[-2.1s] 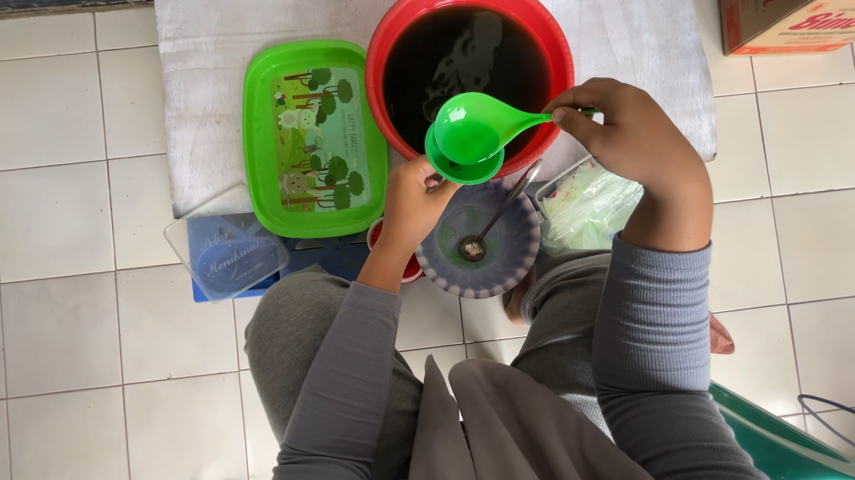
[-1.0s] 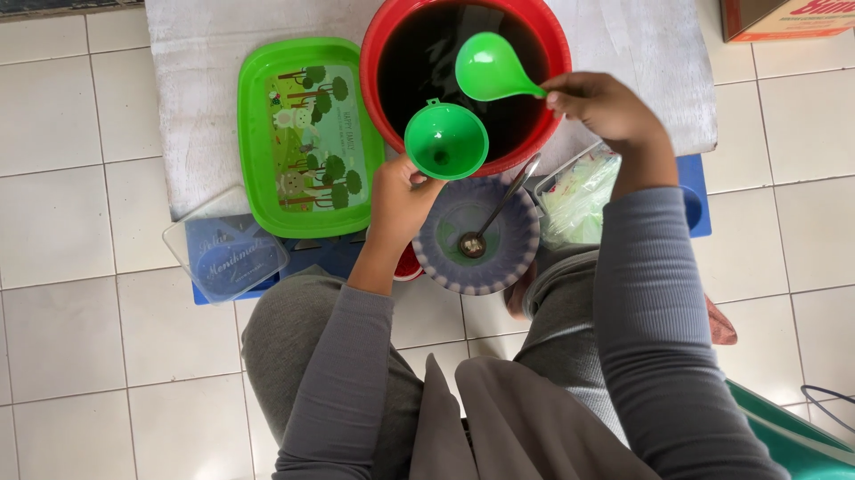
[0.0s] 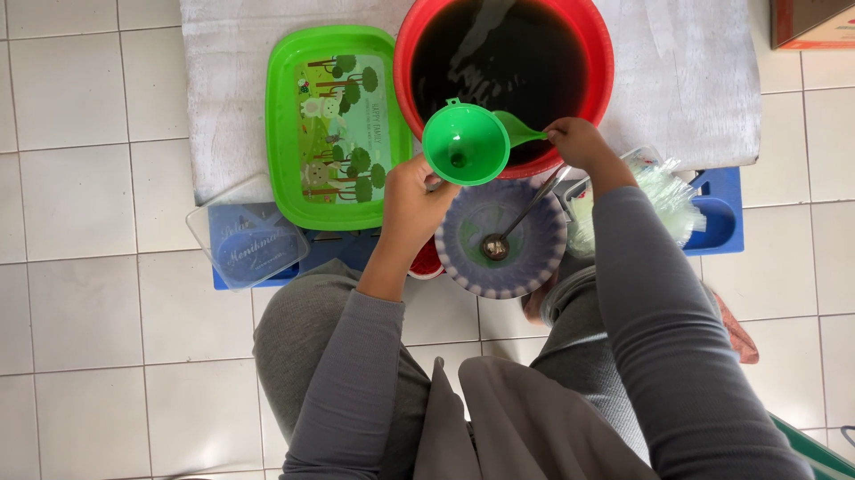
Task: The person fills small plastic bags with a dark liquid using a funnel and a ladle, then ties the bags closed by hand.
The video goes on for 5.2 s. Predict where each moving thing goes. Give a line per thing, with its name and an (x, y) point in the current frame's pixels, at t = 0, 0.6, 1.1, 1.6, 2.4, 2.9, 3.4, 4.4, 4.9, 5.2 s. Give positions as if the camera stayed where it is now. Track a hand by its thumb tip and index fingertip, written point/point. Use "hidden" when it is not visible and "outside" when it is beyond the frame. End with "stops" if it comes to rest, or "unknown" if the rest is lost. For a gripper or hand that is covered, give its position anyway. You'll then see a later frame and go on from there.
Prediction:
green plastic ladle: (518, 132) (566, 102) (574, 131) (548, 150) (527, 152) (523, 154) (536, 75) (512, 113) (531, 97) (515, 127)
green plastic funnel: (465, 144) (487, 152) (501, 167) (489, 171) (486, 173) (487, 168) (478, 156) (462, 152) (471, 158) (469, 164)
left hand: (460, 171)/(457, 184) (486, 181)/(479, 174) (500, 190)/(473, 206) (488, 192)/(484, 192) (481, 191)/(481, 188) (489, 191)/(459, 207) (479, 184)/(462, 199) (456, 180)/(458, 168) (471, 186)/(467, 189) (474, 183)/(453, 198)
right hand: (550, 131)/(546, 132) (623, 106)/(612, 104) (645, 128)/(626, 130) (614, 140)/(598, 136) (594, 140)/(580, 130) (591, 141)/(570, 132) (591, 94)/(577, 87) (554, 125)/(542, 122) (613, 110)/(585, 104) (609, 129)/(579, 120)

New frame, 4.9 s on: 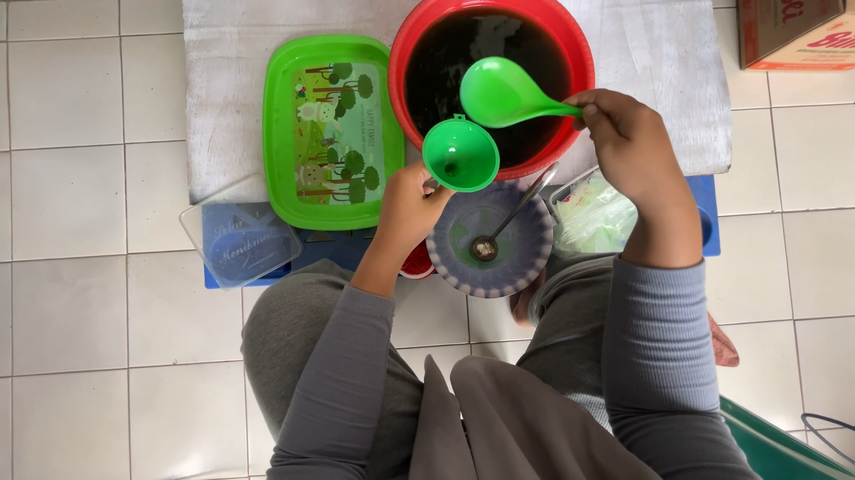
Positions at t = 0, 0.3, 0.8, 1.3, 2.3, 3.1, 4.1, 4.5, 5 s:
green plastic ladle: (517, 97) (503, 121) (501, 129) (496, 136) (494, 140) (543, 81) (485, 231) (483, 234) (488, 283)
green plastic funnel: (461, 155) (460, 160) (457, 154) (456, 153) (454, 153) (436, 135) (458, 166) (486, 197) (515, 237)
narrow clear plastic bag: hidden hidden hidden hidden hidden (451, 184) (463, 231) (468, 250) (480, 260)
left hand: (461, 181)/(458, 185) (464, 179)/(444, 193) (463, 178)/(445, 190) (461, 178)/(437, 192) (456, 178)/(421, 194) (447, 167)/(452, 162) (447, 198)/(450, 182) (476, 230)/(478, 218) (491, 244)/(493, 245)
right hand: (592, 109)/(567, 104) (587, 123)/(561, 116) (574, 125)/(551, 120) (563, 130)/(544, 123) (563, 135)/(543, 124) (607, 105)/(590, 76) (518, 238)/(510, 231) (509, 252)/(518, 241) (507, 290)/(550, 188)

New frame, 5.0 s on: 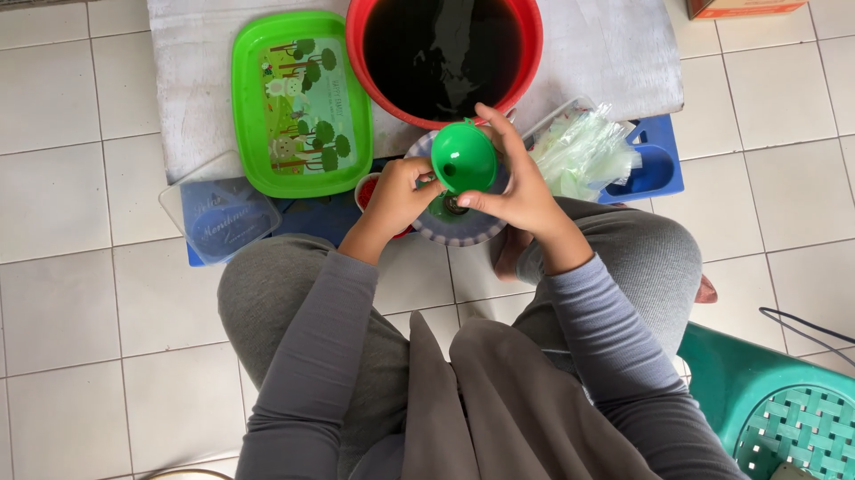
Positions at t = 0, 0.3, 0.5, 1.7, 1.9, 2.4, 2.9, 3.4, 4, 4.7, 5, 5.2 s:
green plastic funnel: (464, 157) (475, 150) (494, 126) (472, 215) stops
narrow clear plastic bag: (440, 193) (438, 191) (428, 198) (434, 176) (436, 180) (433, 180) (427, 191) (437, 200) (476, 249) (405, 182) (406, 186) (400, 197)
left hand: (448, 177)/(450, 178) (446, 178)/(454, 169) (434, 172)/(445, 165) (427, 166)/(429, 161) (426, 165)/(423, 152) (428, 164)/(426, 160) (438, 160)/(429, 139) (449, 185)/(458, 189) (476, 224)/(479, 235) (401, 170)/(414, 174) (401, 173)/(408, 175) (386, 168)/(395, 177)
right hand: (459, 205)/(486, 103) (462, 192)/(498, 97) (474, 151)/(510, 94) (424, 175)/(427, 159) (433, 167)/(436, 160) (435, 166)/(431, 161) (436, 177)/(436, 167) (434, 180)/(433, 171) (396, 241)/(357, 226) (420, 177)/(398, 184) (382, 212)/(395, 192) (399, 186)/(376, 183)

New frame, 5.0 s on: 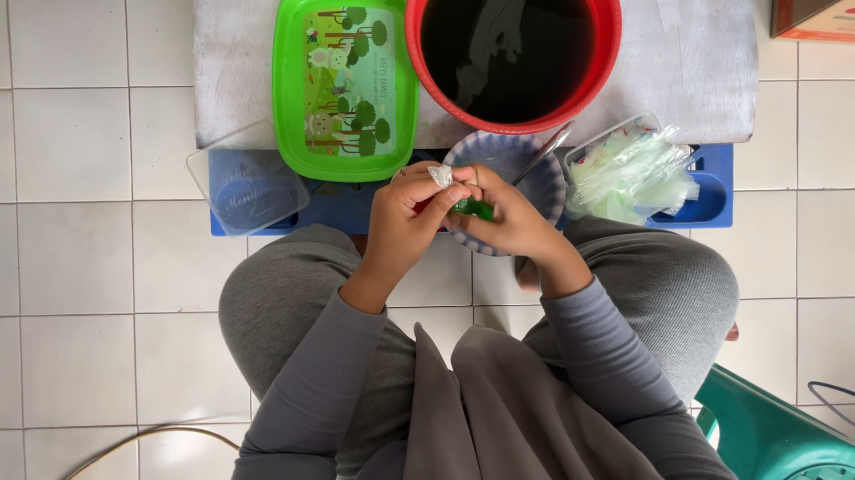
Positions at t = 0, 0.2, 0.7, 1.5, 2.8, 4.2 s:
narrow clear plastic bag: (465, 201) (454, 209) (405, 164) (338, 140) (403, 147) (491, 180)
left hand: (463, 188)/(469, 189) (447, 179)/(453, 189) (402, 163)/(414, 181) (348, 150)/(365, 161) (404, 148)/(413, 146) (452, 166)/(435, 191)
right hand: (434, 224)/(451, 205) (453, 196)/(427, 188) (389, 172)/(390, 156) (402, 193)/(399, 190) (445, 167)/(448, 161) (541, 224)/(529, 237)

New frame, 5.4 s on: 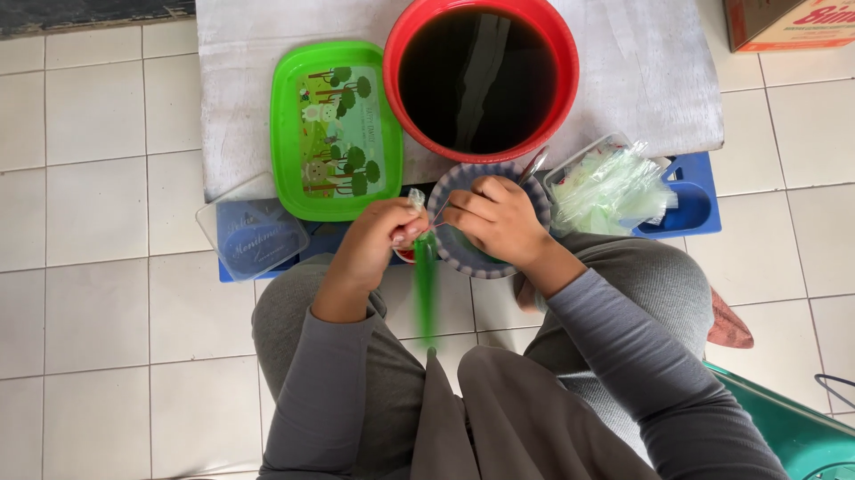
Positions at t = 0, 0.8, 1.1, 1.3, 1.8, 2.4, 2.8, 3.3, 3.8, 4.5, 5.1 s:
narrow clear plastic bag: (425, 277) (413, 180) (497, 260) (489, 206) (414, 272) (466, 307) (382, 257) (413, 180) (396, 193) (404, 205) (399, 187)
small red rubber band: (436, 225) (434, 213) (442, 211) (447, 210) (459, 208) (440, 209) (426, 209) (406, 210) (417, 185) hidden hidden
left hand: (417, 211)/(411, 233) (418, 195)/(433, 208) (419, 206)/(422, 220) (414, 188)/(424, 190) (437, 207)/(435, 233) (481, 271)/(472, 279) (478, 260)/(475, 262) (389, 190)/(396, 203) (375, 180)/(387, 190) (412, 196)/(413, 194) (414, 201)/(414, 205)
right hand: (454, 211)/(446, 214) (448, 227)/(433, 217) (455, 226)/(439, 206) (445, 241)/(435, 208) (519, 155)/(461, 183) (467, 223)/(483, 247) (473, 200)/(473, 230) (450, 215)/(443, 232) (439, 174)/(408, 180) (427, 215)/(428, 212) (430, 204)/(429, 199)

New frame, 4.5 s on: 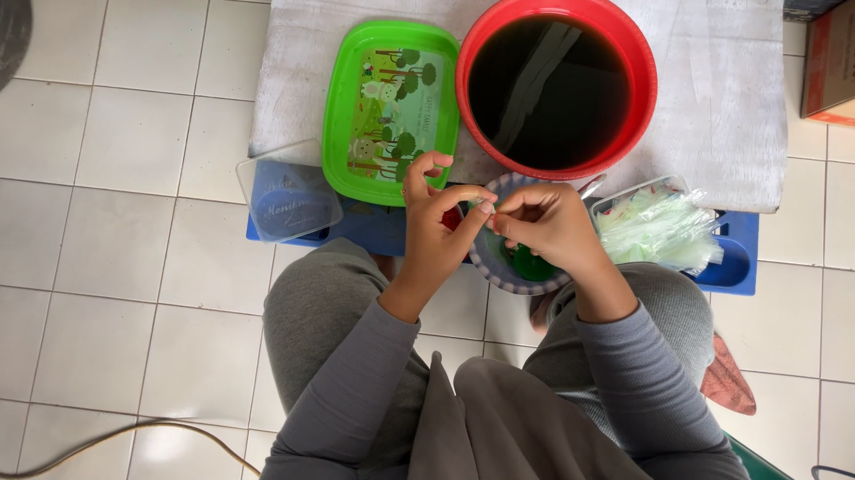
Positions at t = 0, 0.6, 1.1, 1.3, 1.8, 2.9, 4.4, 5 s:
narrow clear plastic bag: (486, 209) (486, 190) (484, 199) (456, 176) (407, 186) (376, 178) (384, 60) (384, 60)
left hand: (491, 201)/(493, 199) (485, 204)/(486, 209) (485, 191)/(480, 193) (468, 176)/(451, 152) (375, 172)/(372, 186) (395, 208)/(395, 197) (442, 211)/(437, 230) (421, 224)/(416, 212)
right hand: (491, 221)/(493, 218) (498, 211)/(500, 206) (491, 183)/(484, 181) (454, 154)/(449, 150) (433, 177)/(437, 174) (404, 190)/(397, 172) (442, 170)/(435, 159) (482, 222)/(480, 207)

